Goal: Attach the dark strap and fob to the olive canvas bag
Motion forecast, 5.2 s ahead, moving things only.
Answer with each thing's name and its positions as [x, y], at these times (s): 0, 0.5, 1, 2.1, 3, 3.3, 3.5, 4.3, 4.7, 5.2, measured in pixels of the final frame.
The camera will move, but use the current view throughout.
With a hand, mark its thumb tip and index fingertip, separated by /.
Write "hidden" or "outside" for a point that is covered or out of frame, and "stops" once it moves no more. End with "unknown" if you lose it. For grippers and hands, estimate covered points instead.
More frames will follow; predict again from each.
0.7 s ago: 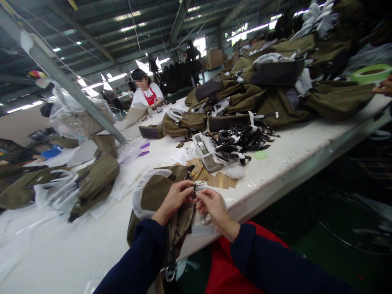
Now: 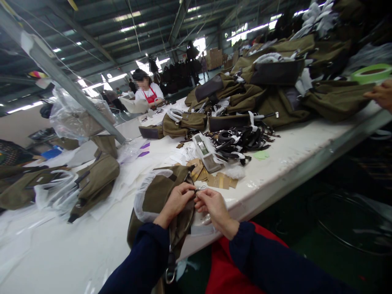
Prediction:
olive canvas bag with wrapped handles: [159, 204] [159, 206] [159, 206] [158, 206] [159, 213] [160, 212] [159, 202] [153, 214] [157, 212] [156, 214]
dark strap with metal clasp: [171, 257] [173, 257] [170, 258] [161, 262] [166, 250] [166, 252] [166, 254] [169, 261] [173, 258] [173, 259]
left hand: [195, 192]/[198, 192] [197, 188]/[197, 191] [193, 194]/[193, 194] [176, 222]/[177, 228] [177, 221]/[172, 225] [177, 220]/[171, 225] [175, 222]/[174, 225] [181, 216]/[180, 222] [182, 218]/[182, 222] [182, 221]/[183, 224]
right hand: [196, 192]/[197, 196] [197, 194]/[200, 196] [191, 198]/[192, 200] [187, 208]/[187, 211] [177, 226]/[174, 228] [176, 226]/[177, 230] [173, 226]/[174, 226] [176, 214]/[178, 217] [182, 217]/[182, 219] [185, 220]/[184, 224]

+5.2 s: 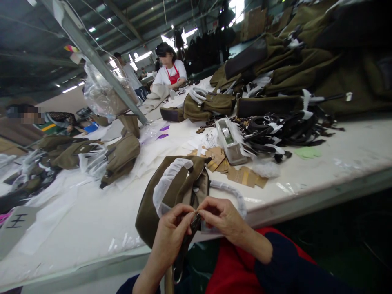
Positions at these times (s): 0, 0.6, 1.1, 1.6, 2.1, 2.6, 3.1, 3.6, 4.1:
dark strap with metal clasp: [184, 249] [184, 249] [184, 250] [185, 252] [186, 252] [175, 256] hidden hidden hidden
left hand: [196, 213]/[197, 216] [196, 212]/[195, 214] [197, 211]/[196, 215] [198, 212]/[199, 217] [199, 213]/[200, 222] [180, 201]/[179, 186] [186, 201]/[190, 195] [182, 212]/[189, 198] [192, 273]/[182, 244]
right hand: [199, 213]/[198, 216] [198, 212]/[198, 216] [198, 212]/[198, 216] [198, 213]/[199, 218] [198, 214]/[199, 219] [206, 211]/[203, 208] [185, 212]/[178, 212] [204, 213]/[198, 212] [241, 223]/[230, 219]

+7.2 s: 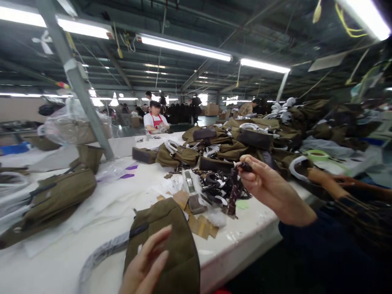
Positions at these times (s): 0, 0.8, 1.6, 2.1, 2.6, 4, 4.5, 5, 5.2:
olive canvas bag with wrapped handles: [164, 245] [164, 245] [164, 245] [164, 245] [164, 245] [166, 270] [163, 279] [165, 285] [163, 284]
leopard-print fob with metal ring: [236, 188] outside outside outside outside [145, 244] [139, 255] [140, 264] [140, 263]
right hand: [249, 163]/[245, 160] [194, 281]/[189, 271] [178, 293]/[178, 293] [170, 293]/outside outside [136, 233]/[136, 232] [127, 238]/[125, 237] [127, 257]/[126, 254] [128, 257]/[124, 254]

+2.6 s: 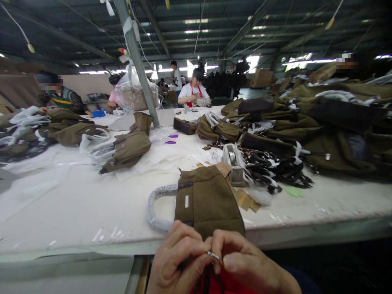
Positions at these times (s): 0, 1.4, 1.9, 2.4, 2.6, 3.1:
olive canvas bag with wrapped handles: [207, 203] [205, 220] [203, 225] [205, 230] [203, 228] [204, 219]
leopard-print fob with metal ring: [211, 270] [189, 196] [184, 202] [186, 209] [186, 208] [180, 205]
left hand: [209, 257]/[213, 256] [177, 191]/[175, 193] [174, 192]/[176, 193] [174, 193]/[173, 197] [175, 193]/[173, 197] [165, 204]/[161, 196]
right hand: [226, 266]/[219, 267] [184, 186]/[184, 185] [177, 187]/[175, 186] [177, 200]/[176, 199] [179, 201]/[176, 198] [229, 195]/[223, 192]

